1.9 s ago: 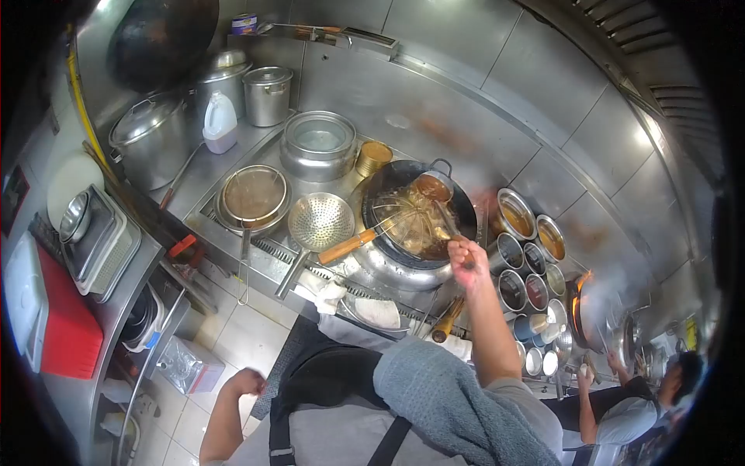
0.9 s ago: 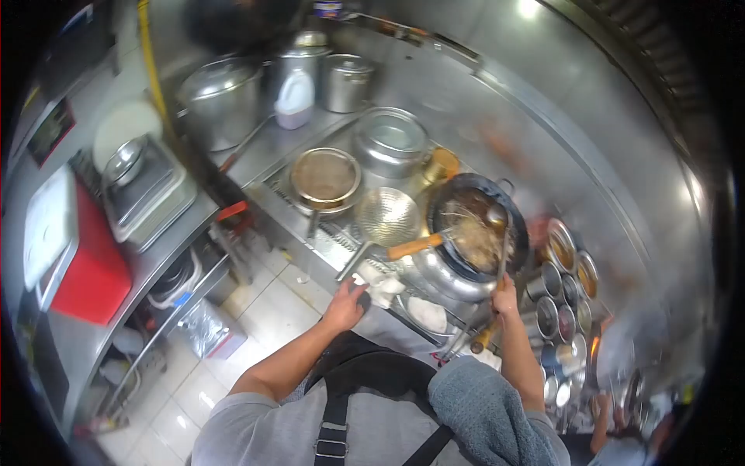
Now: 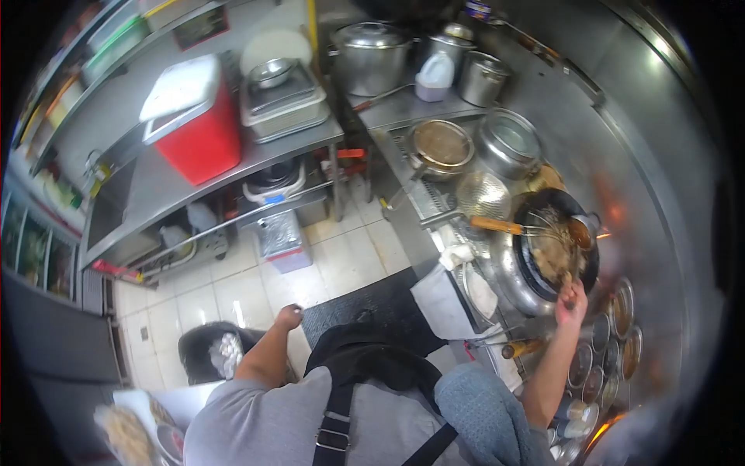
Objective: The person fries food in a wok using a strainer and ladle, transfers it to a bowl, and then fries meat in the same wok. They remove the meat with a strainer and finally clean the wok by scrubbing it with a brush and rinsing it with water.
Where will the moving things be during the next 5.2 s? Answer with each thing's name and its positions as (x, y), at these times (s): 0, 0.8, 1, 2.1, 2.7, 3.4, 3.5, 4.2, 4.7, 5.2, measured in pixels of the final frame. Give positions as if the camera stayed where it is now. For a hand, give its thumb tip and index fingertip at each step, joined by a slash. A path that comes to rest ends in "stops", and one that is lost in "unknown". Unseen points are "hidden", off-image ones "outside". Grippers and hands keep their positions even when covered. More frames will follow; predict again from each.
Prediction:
long steel ladle with wooden grip: (577, 256) (569, 252) (566, 246) (569, 251) (584, 256) (564, 331) (550, 345) (529, 356) (544, 348) (544, 348)
fine mesh strainer with metal handle: (440, 147) (440, 147) (440, 147) (440, 147) (440, 147) (440, 147) (440, 147) (484, 139) (587, 209) (579, 271)
left hand: (300, 314)/(301, 308) (268, 320)/(277, 315) (252, 292)/(259, 287) (333, 228)/(340, 226) (378, 186)/(384, 185) (404, 175)/(407, 180) (405, 171)/(405, 176) (464, 202)/(466, 200) (532, 275)/(529, 287) (499, 217)/(518, 212)
right hand: (574, 282)/(577, 275) (541, 281)/(559, 264) (527, 255)/(545, 243) (557, 239)/(562, 237) (573, 258)/(585, 257) (514, 325)/(541, 327) (503, 342)/(527, 343) (483, 382)/(507, 373) (540, 271)/(536, 261) (544, 323)/(552, 321)

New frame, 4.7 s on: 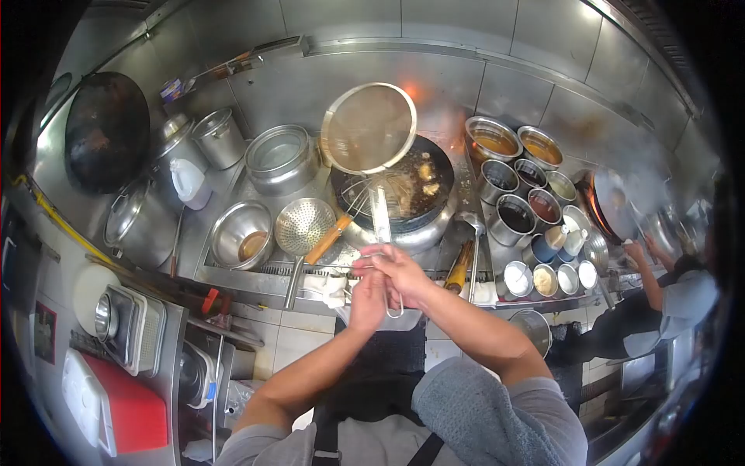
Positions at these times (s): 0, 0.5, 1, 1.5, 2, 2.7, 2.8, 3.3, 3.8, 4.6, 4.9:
wire spider strainer with wooden handle: (363, 200) (367, 191) (350, 165) (357, 166) (345, 161) (341, 161) (346, 160) (324, 154) (312, 173) (224, 228) (218, 242)
fine mesh strainer with metal handle: (370, 137) (418, 171) (412, 176) (419, 149) (465, 160) (376, 143) (371, 147) (432, 145) (438, 192) (349, 155) (293, 143)
left hand: (372, 266)/(385, 270) (319, 236)/(327, 213) (343, 221)/(345, 213) (356, 218)/(357, 208) (349, 233)/(342, 208) (343, 224)/(341, 206) (345, 227)/(343, 209) (330, 223)/(325, 203) (313, 241)/(308, 224) (223, 289)/(225, 279) (211, 298)/(215, 289)
right hand: (374, 254)/(364, 249) (443, 251)/(447, 239) (412, 228)/(414, 219) (448, 220)/(447, 196) (470, 240)/(477, 218) (396, 231)/(404, 200) (391, 233)/(397, 203) (449, 223)/(454, 196) (438, 243)/(436, 228) (361, 209)/(367, 192) (329, 190)/(335, 181)

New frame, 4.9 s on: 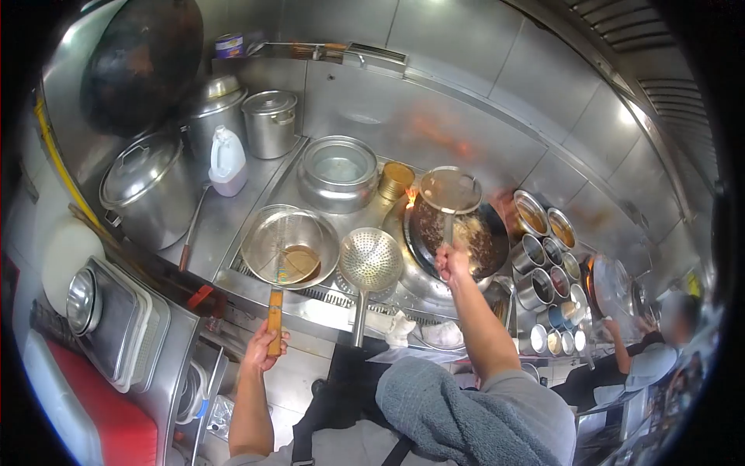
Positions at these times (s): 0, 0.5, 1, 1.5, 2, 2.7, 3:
fine mesh strainer with metal handle: (451, 193) (387, 154) (324, 190) (341, 223) (464, 327) hidden hidden
left hand: (273, 328)/(275, 315) (278, 324)/(281, 316) (274, 324)/(279, 322) (270, 304)/(262, 288) outside outside outside
right hand: (443, 243)/(447, 234) (390, 213)/(399, 192) (390, 297)/(392, 276) (356, 315)/(359, 298) (494, 436)/(500, 422) outside outside

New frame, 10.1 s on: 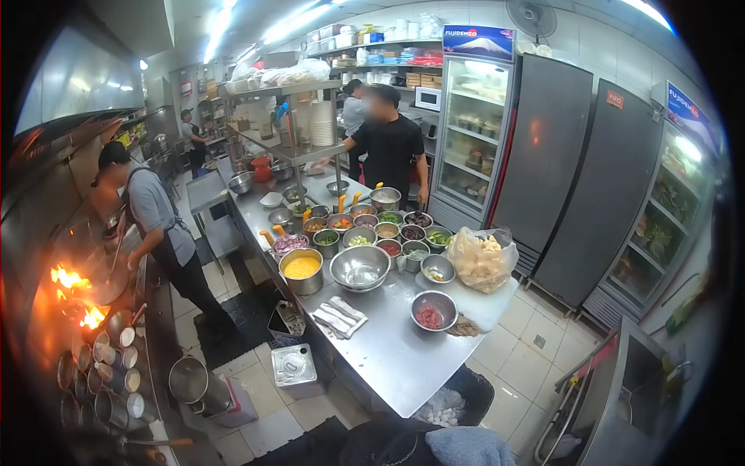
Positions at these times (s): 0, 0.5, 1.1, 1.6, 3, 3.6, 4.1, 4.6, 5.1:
left hand: (336, 458)/(342, 443) outside/(335, 457) outside/(326, 465) outside outside unknown
right hand: (465, 424)/(465, 421) (464, 419)/(464, 417) (463, 424)/(462, 421) (459, 425)/(458, 423) (293, 402)/(280, 401) (186, 449)/(170, 445) outside unknown

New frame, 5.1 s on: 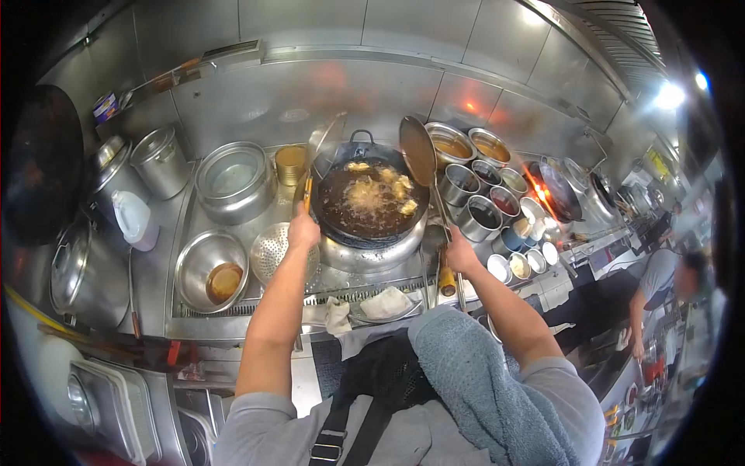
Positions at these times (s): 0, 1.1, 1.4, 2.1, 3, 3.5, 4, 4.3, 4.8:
long steel ladle with wooden grip: (440, 236) (440, 236) (440, 236) (440, 236) (440, 236) (451, 255) (459, 226) (366, 169) (292, 265)
wire spider strainer with wooden handle: (320, 151) (397, 168) (379, 172) (354, 208) (387, 204) (344, 217) (335, 231) (296, 203) (220, 241)
fine mesh strainer with metal handle: (418, 153) (420, 126) (425, 167) (399, 204) (399, 145) (374, 197) stops
left hand: (310, 220)/(301, 201) (382, 211)/(381, 210) (369, 226)/(366, 227) (356, 272)/(347, 268) (380, 266)/(372, 262) (354, 288)/(348, 285) (355, 302)/(348, 301) (334, 298)/(323, 292) (269, 317)/(263, 310)
right hand: (450, 241)/(451, 220) (469, 207)/(461, 179) (471, 231)/(465, 207) (455, 255)/(444, 244) (463, 232)/(453, 207) (464, 303)/(471, 294) (477, 314)/(474, 301) (440, 264)/(438, 222) (328, 294)/(317, 283)

